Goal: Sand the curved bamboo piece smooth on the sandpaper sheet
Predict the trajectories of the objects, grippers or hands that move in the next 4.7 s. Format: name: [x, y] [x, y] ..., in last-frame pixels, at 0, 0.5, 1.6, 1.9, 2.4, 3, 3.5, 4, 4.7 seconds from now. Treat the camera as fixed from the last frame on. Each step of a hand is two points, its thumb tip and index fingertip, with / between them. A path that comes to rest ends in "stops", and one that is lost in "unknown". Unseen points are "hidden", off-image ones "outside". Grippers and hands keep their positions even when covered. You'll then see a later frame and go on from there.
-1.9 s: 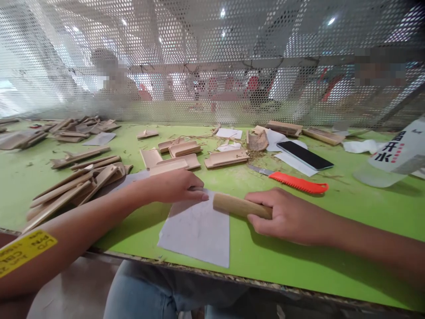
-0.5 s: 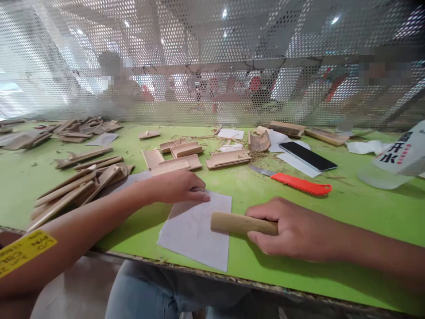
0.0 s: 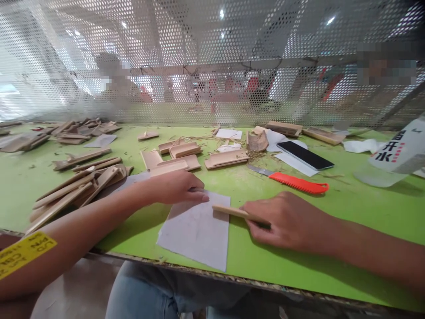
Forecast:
curved bamboo piece: [240, 214] [241, 208] [242, 213] [241, 208] [241, 207] [241, 205] [239, 218] [241, 208] [243, 208]
right hand: [253, 222]/[257, 229] [253, 224]/[261, 229] [253, 222]/[262, 226] [250, 218]/[262, 223] [249, 219]/[262, 222] [250, 220]/[263, 222] [250, 225]/[264, 227] [249, 220]/[262, 222] [252, 220]/[264, 221]

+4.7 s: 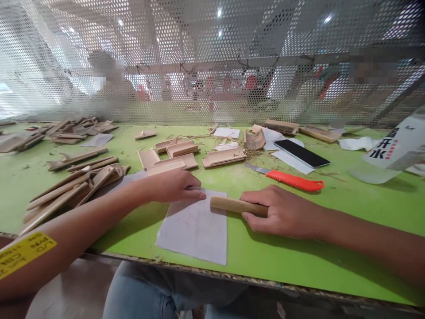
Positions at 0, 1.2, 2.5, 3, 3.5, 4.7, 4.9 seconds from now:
curved bamboo piece: [238, 206] [237, 212] [237, 201] [235, 215] [236, 217] [239, 210] [237, 205]
right hand: [247, 218]/[260, 219] [248, 222]/[262, 224] [246, 219]/[260, 221] [246, 224]/[260, 225] [247, 223]/[254, 227] [246, 222]/[253, 223] [245, 220]/[256, 222]

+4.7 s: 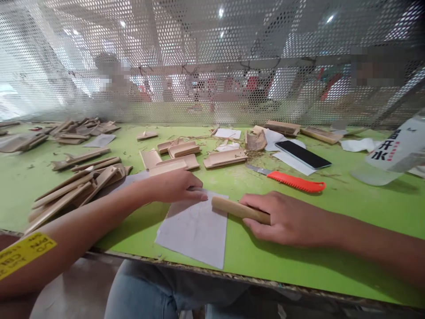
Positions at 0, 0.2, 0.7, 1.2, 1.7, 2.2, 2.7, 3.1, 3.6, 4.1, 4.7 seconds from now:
curved bamboo piece: [240, 210] [239, 205] [240, 206] [241, 204] [241, 204] [241, 203] [240, 199] [240, 203] [239, 207] [239, 211] [240, 202]
right hand: [247, 222]/[254, 222] [246, 220]/[257, 222] [246, 215]/[257, 216] [247, 217]/[255, 215] [244, 215]/[254, 216] [245, 215]/[255, 216] [243, 211]/[253, 214] [243, 214]/[255, 216] [243, 217]/[256, 220] [244, 217]/[256, 219] [244, 213]/[257, 216]

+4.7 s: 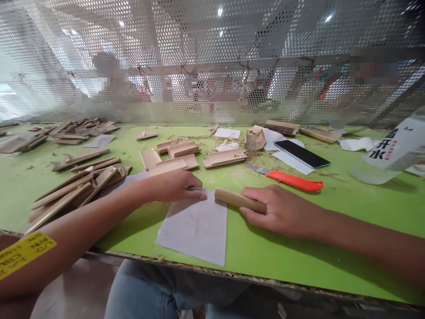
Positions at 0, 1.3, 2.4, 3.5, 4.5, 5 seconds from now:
curved bamboo piece: [240, 201] [238, 216] [239, 207] [238, 210] [238, 214] [241, 199]
right hand: [243, 212]/[256, 214] [243, 220]/[258, 223] [244, 218]/[258, 220] [243, 217]/[258, 219] [244, 219]/[259, 220] [245, 213]/[258, 215]

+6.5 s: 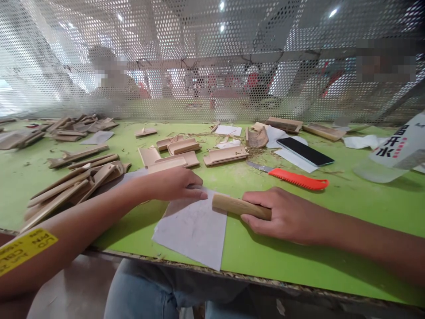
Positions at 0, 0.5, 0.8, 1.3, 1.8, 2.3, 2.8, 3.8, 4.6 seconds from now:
curved bamboo piece: [241, 207] [243, 204] [242, 211] [244, 206] [243, 197] [242, 224] [244, 200] [242, 210] [242, 202]

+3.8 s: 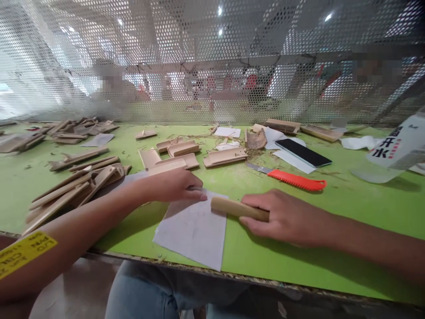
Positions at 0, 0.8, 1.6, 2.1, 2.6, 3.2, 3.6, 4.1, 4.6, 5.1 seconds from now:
curved bamboo piece: [239, 209] [239, 202] [241, 198] [239, 204] [239, 207] stops

